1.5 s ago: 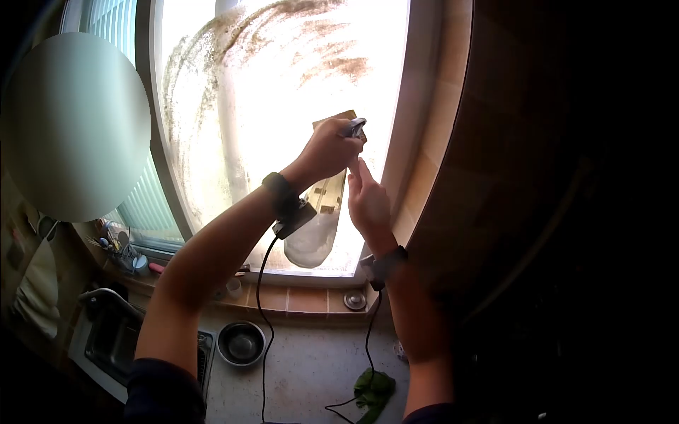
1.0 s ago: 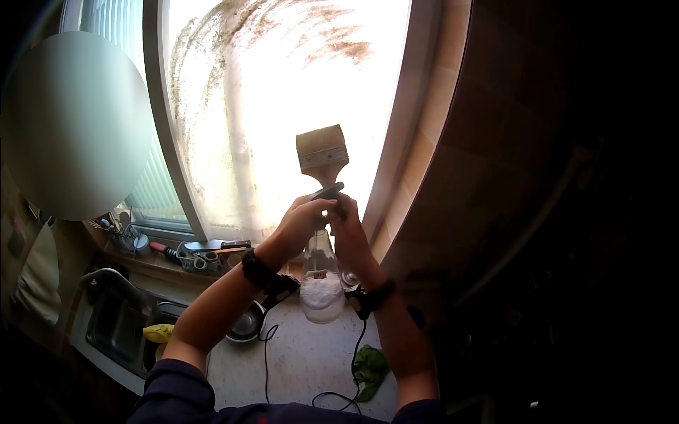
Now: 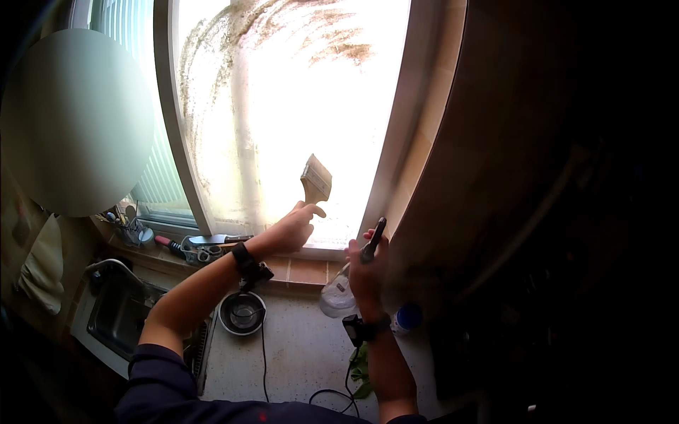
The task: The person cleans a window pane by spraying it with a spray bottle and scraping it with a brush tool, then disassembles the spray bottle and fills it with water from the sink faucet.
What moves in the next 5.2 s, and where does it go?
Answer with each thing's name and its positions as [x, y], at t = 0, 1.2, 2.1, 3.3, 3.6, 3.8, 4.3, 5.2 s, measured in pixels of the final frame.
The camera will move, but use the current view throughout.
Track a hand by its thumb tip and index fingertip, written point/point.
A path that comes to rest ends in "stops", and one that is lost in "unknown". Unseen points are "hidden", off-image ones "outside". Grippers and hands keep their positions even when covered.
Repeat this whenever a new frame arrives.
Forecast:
wide wooden paintbrush: [315, 189] [358, 12] [361, 6] [328, 25] [301, 28] [273, 30] [212, 62] [212, 34]
clear plastic spray bottle: [342, 291] [371, 172] [375, 151] [358, 126] [331, 119] [306, 111] [246, 110] [227, 106]
black trigger spray head with tube: [373, 240] [407, 89] [405, 67] [389, 40] [347, 21] [319, 12] [236, 19] [231, 15]
left hand: [310, 222]/[321, 207] [343, 19]/[323, 30] [352, 16]/[322, 25] [314, 32]/[294, 48] [284, 34]/[272, 55] [254, 37]/[248, 58] [200, 72]/[200, 94] [211, 44]/[210, 62]
right hand: [355, 240]/[368, 230] [395, 97]/[399, 77] [394, 68]/[388, 75] [375, 44]/[373, 40] [333, 25]/[328, 36] [305, 15]/[301, 26] [225, 25]/[228, 24] [216, 21]/[217, 32]

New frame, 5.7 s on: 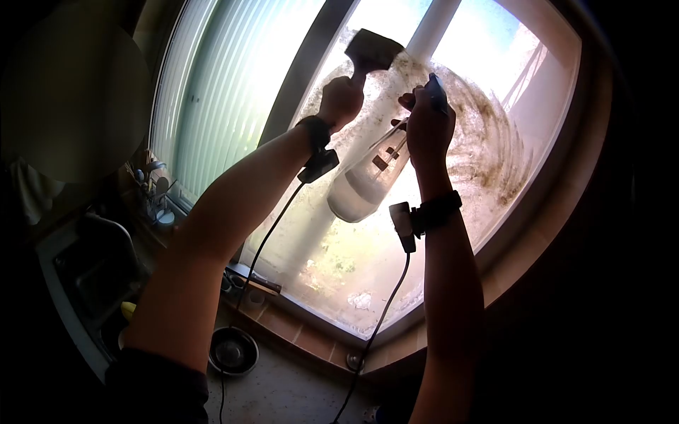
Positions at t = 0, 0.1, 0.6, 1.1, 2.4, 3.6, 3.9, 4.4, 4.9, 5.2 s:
wide wooden paintbrush: [367, 60] [381, 69] [335, 123] [314, 148] [407, 191] [298, 370] [239, 414] [232, 416] stops
clear plastic spray bottle: [367, 181] [368, 184] [344, 197] [317, 205] [394, 323] outside outside outside outside outside
black trigger spray head with tube: [435, 91] [439, 95] [388, 98] [361, 114] [452, 274] outside outside outside outside outside
left hand: [375, 87]/[357, 100] [374, 84]/[356, 100] [325, 130]/[309, 145] [306, 162]/[292, 176] [395, 203]/[375, 205] [287, 398]/[263, 397] outside outside outside outside
right hand: [420, 88]/[413, 86] [422, 90]/[415, 87] [373, 99]/[363, 106] [344, 115]/[338, 120] [444, 270]/[433, 270] outside outside outside outside outside

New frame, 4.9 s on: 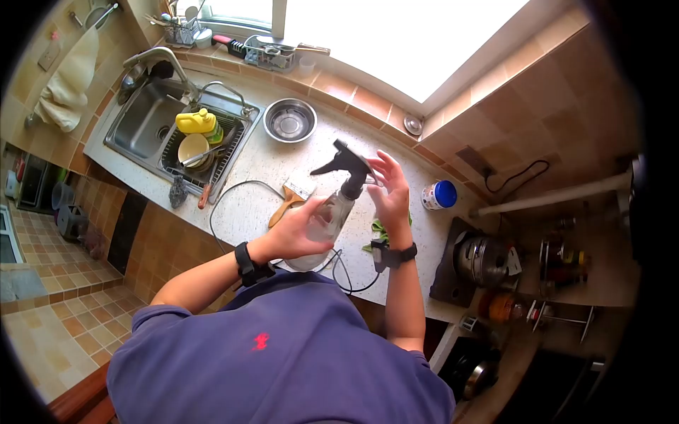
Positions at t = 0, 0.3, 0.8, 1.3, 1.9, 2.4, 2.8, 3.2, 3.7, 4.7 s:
clear plastic spray bottle: [321, 228] [320, 212] [306, 209] [265, 157] [251, 146] [249, 140] [250, 137] [251, 132] [254, 128] [247, 127]
black trigger spray head with tube: [348, 165] [361, 164] [402, 127] [421, 125] [405, 136] [397, 145] [402, 149] [406, 154] [410, 158] [339, 112]
left hand: [329, 246]/[333, 202] [324, 231]/[326, 188] [304, 221]/[324, 194] [278, 159]/[274, 136] [262, 152]/[256, 134] [255, 147]/[258, 130] [255, 145]/[260, 127] [254, 140]/[261, 124] [255, 134]/[264, 121] [248, 135]/[260, 118]
right hand: [370, 181]/[380, 154] [342, 188]/[348, 171] [388, 151]/[382, 130] [407, 130]/[409, 124] [391, 138]/[393, 132] [377, 146]/[389, 139] [391, 146]/[400, 140] [398, 146]/[399, 140] [405, 150]/[401, 144] [334, 104]/[334, 100]

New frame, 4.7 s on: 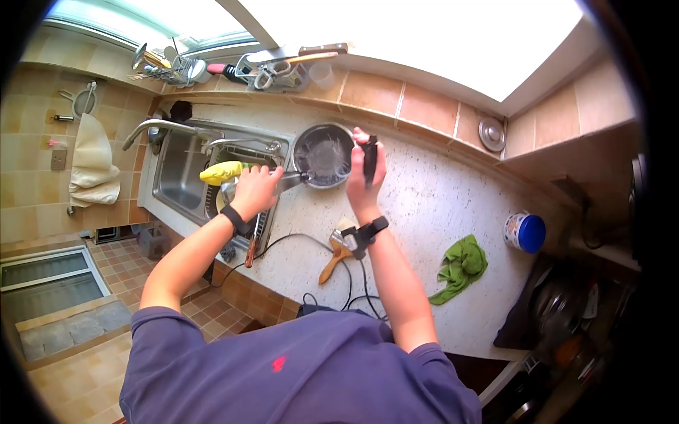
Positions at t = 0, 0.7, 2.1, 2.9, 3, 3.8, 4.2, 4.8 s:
clear plastic spray bottle: [265, 185] [268, 186] [264, 180] [256, 150] [257, 148] [282, 195] [271, 260] [190, 353]
black trigger spray head with tube: [369, 159] [359, 135] [353, 130] [375, 142] [376, 141] [393, 145] [391, 156] [321, 242]
left hand: [270, 195]/[278, 170] [271, 194]/[278, 170] [271, 190]/[277, 166] [281, 154]/[288, 144] [284, 152]/[290, 144] [288, 204]/[285, 181] [288, 261]/[259, 229] [196, 355]/[178, 339]
right hand: [360, 148]/[359, 140] [352, 130]/[351, 129] [347, 121]/[346, 125] [361, 130]/[359, 133] [363, 130]/[360, 132] [373, 126]/[369, 128] [377, 130]/[368, 134] [364, 189]/[352, 160]

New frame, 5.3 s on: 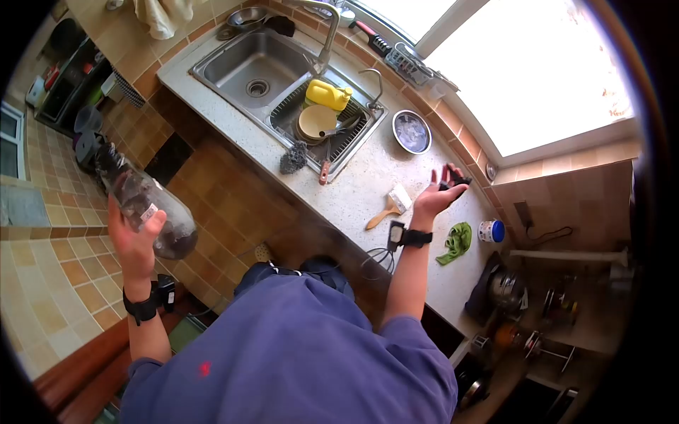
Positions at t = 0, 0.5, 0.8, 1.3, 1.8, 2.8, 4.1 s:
clear plastic spray bottle: [150, 207] [207, 124] [228, 83] [239, 49] [260, 35] [272, 18] [245, 56]
black trigger spray head with tube: [454, 182] [394, 185] [392, 185] [391, 179] stops
left hand: [152, 211]/[128, 175] [211, 126]/[208, 105] [224, 74]/[233, 69] [244, 53]/[247, 41] [258, 42]/[266, 29] [276, 26]/[283, 11] [246, 61]/[256, 53]
right hand: [469, 187]/[458, 171] [408, 180]/[396, 181] [400, 179]/[392, 183] [331, 69]/[336, 71] [292, 56]/[296, 59] [283, 7]/[285, 7] [286, 34]/[284, 33]

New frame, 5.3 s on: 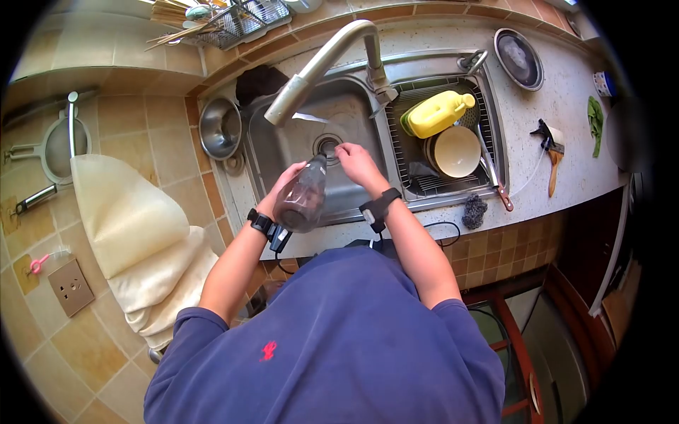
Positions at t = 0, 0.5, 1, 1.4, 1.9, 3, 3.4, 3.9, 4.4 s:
clear plastic spray bottle: [303, 196] [315, 160] [300, 140] [295, 143] [290, 137] [297, 123] [295, 124] [290, 123] [296, 128]
left hand: [305, 162]/[321, 175] [324, 169]/[316, 143] [318, 147]/[298, 114] [314, 144]/[293, 108] [312, 141]/[287, 105] [282, 119]/[306, 111] [287, 124]/[306, 114] [280, 126]/[296, 117] [287, 130]/[304, 121]
right hand: [337, 147]/[337, 150] [316, 140]/[316, 126] [304, 134]/[302, 109] [298, 135]/[294, 108] [288, 132]/[288, 107] [292, 121]/[292, 94] [284, 123]/[284, 95] stops

